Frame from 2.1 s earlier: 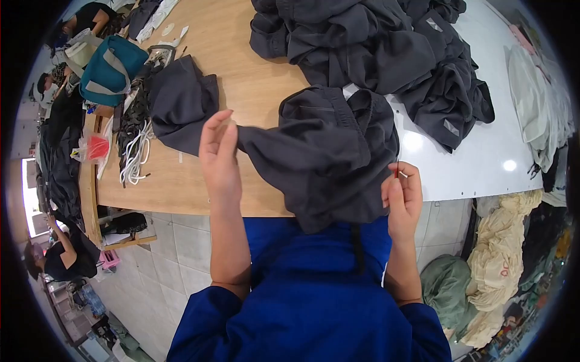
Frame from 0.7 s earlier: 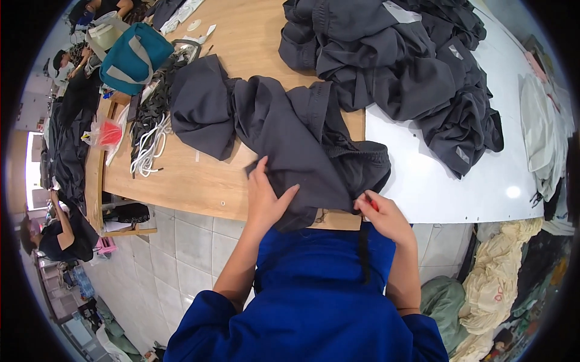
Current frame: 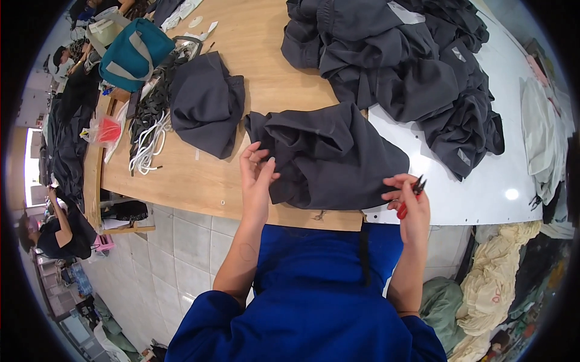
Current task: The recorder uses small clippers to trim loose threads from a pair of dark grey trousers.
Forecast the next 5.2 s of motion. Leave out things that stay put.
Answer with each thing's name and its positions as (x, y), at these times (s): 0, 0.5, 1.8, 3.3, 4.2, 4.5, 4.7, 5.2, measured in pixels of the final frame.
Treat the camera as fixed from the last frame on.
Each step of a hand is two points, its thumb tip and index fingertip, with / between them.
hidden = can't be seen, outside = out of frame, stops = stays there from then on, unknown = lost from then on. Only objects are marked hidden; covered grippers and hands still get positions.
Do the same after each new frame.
dark grey trousers: (326, 158) (335, 159) (313, 187) (333, 186) (333, 185) (337, 183) (340, 184) (341, 180)
small red thread clippers: (411, 196) (395, 192) (399, 180) (411, 213) (399, 207) (422, 203) (422, 206) (406, 225)
left hand: (270, 159)/(261, 145) (317, 146)/(307, 114) (265, 244)/(268, 246) (315, 156)/(334, 157) (300, 153)/(308, 158) (315, 167)/(323, 165) (323, 176)/(326, 168) (336, 191)/(338, 188)
right hand: (409, 181)/(397, 178) (383, 189)/(377, 176) (402, 163)/(393, 153) (398, 196)/(403, 187) (374, 200)/(373, 197) (400, 195)/(398, 190) (400, 196)/(400, 190) (383, 220)/(384, 206)

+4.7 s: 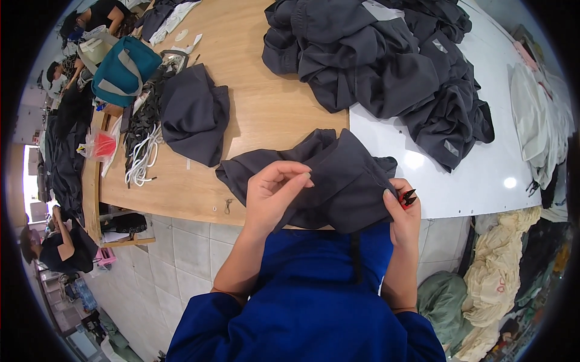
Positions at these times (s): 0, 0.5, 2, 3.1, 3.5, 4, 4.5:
dark grey trousers: (322, 183) (322, 179) (314, 175) (318, 174) (313, 172) stops
small red thread clippers: (407, 199) (392, 220) (400, 205) (384, 211) (356, 223) (352, 219) (353, 219)
left hand: (303, 176)/(306, 168) (316, 190)/(317, 187) (328, 205)/(331, 203) (315, 189)/(323, 189) (314, 193)/(324, 192) (314, 191)/(325, 188) (315, 193)/(327, 189)
right hand: (384, 191)/(384, 185) (368, 216)/(368, 202) (370, 201)/(364, 197) (370, 225)/(381, 185) (339, 231)/(350, 207) (341, 225)/(348, 205) (347, 219)/(353, 204)

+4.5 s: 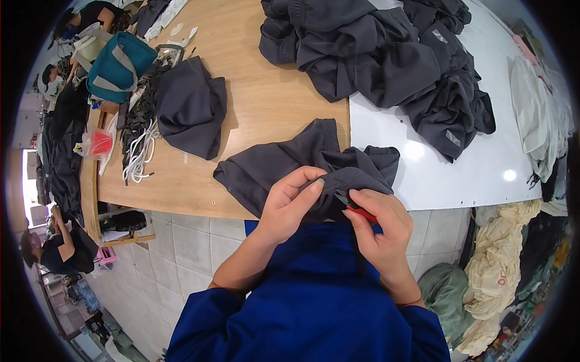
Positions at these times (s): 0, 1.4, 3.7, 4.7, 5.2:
left hand: (316, 184)/(329, 179) (324, 193)/(332, 186) unknown

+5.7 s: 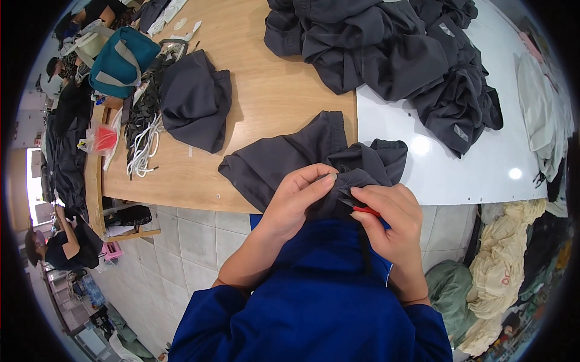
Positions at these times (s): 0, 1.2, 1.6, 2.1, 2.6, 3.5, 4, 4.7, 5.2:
small red thread clippers: (359, 205) (359, 205) (359, 202) (362, 198) (374, 207) (365, 203) stops
right hand: (355, 213)/(358, 194) (358, 210)/(360, 193) (355, 208)/(357, 193) (357, 203)/(361, 191) (362, 212)/(365, 191) (360, 204)/(364, 190) (358, 199)/(361, 190) (361, 201)/(367, 186) (363, 203)/(368, 188)

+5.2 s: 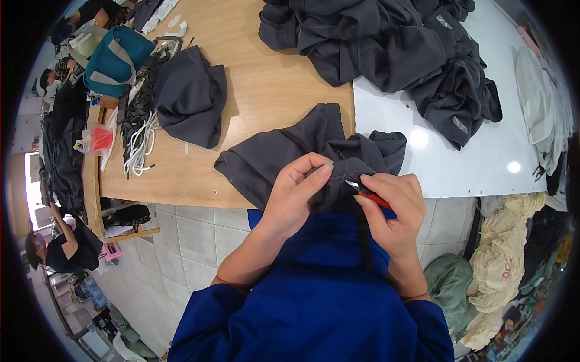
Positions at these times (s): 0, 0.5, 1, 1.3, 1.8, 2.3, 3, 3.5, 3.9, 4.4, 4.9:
dark grey trousers: (314, 148) (314, 156) (313, 159) (316, 159) (319, 164) (315, 161) (317, 155) (322, 150) (324, 149) (319, 149) (319, 150)
small red thread clippers: (366, 193) (369, 195) (366, 191) (369, 189) (397, 191) (396, 195) (416, 203) (394, 204) (371, 259) (380, 188) (374, 188)
left hand: (325, 168)/(333, 168) (330, 170)/(333, 151) (331, 172)/(325, 148) (334, 172)/(328, 150) (341, 182)/(334, 153) (335, 211)/(329, 207) (331, 171)/(342, 168) (332, 171)/(333, 156) (324, 158)/(319, 139) (330, 165)/(330, 152) (333, 167)/(332, 154)
right hand: (362, 196)/(366, 181) (360, 197)/(367, 180) (363, 192)/(368, 179) (361, 187)/(369, 175) (375, 187)/(388, 171) (368, 176)/(373, 173) (391, 181)/(395, 177) (362, 190)/(367, 182) (340, 249)/(353, 235) (368, 195)/(381, 176) (364, 192)/(375, 172)

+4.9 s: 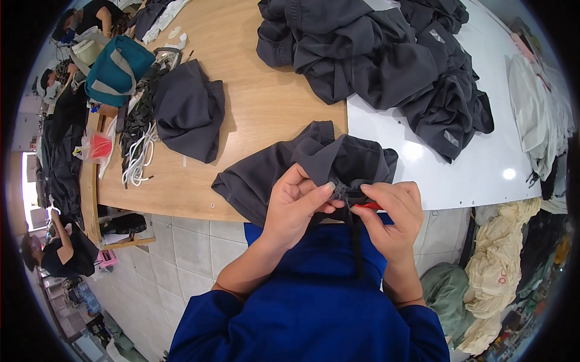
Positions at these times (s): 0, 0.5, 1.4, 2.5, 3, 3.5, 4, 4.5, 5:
small red thread clippers: (365, 204) (362, 206) (382, 198) (362, 198) (365, 198) (361, 197) (380, 198) (392, 207) (377, 195)
left hand: (326, 184)/(326, 172) (326, 186)/(327, 174) (312, 174)/(326, 168) (305, 169)/(322, 159) (304, 169)/(322, 159) (308, 173)/(323, 154) (319, 182)/(330, 170) (319, 184)/(324, 172) (322, 190)/(326, 172)
right hand: (356, 207)/(365, 189) (356, 208)/(364, 192) (361, 205)/(373, 181) (356, 206)/(363, 184) (359, 203)/(365, 183) (360, 203)/(363, 183) (355, 204)/(365, 178) (366, 200)/(366, 199) (364, 203)/(370, 178)

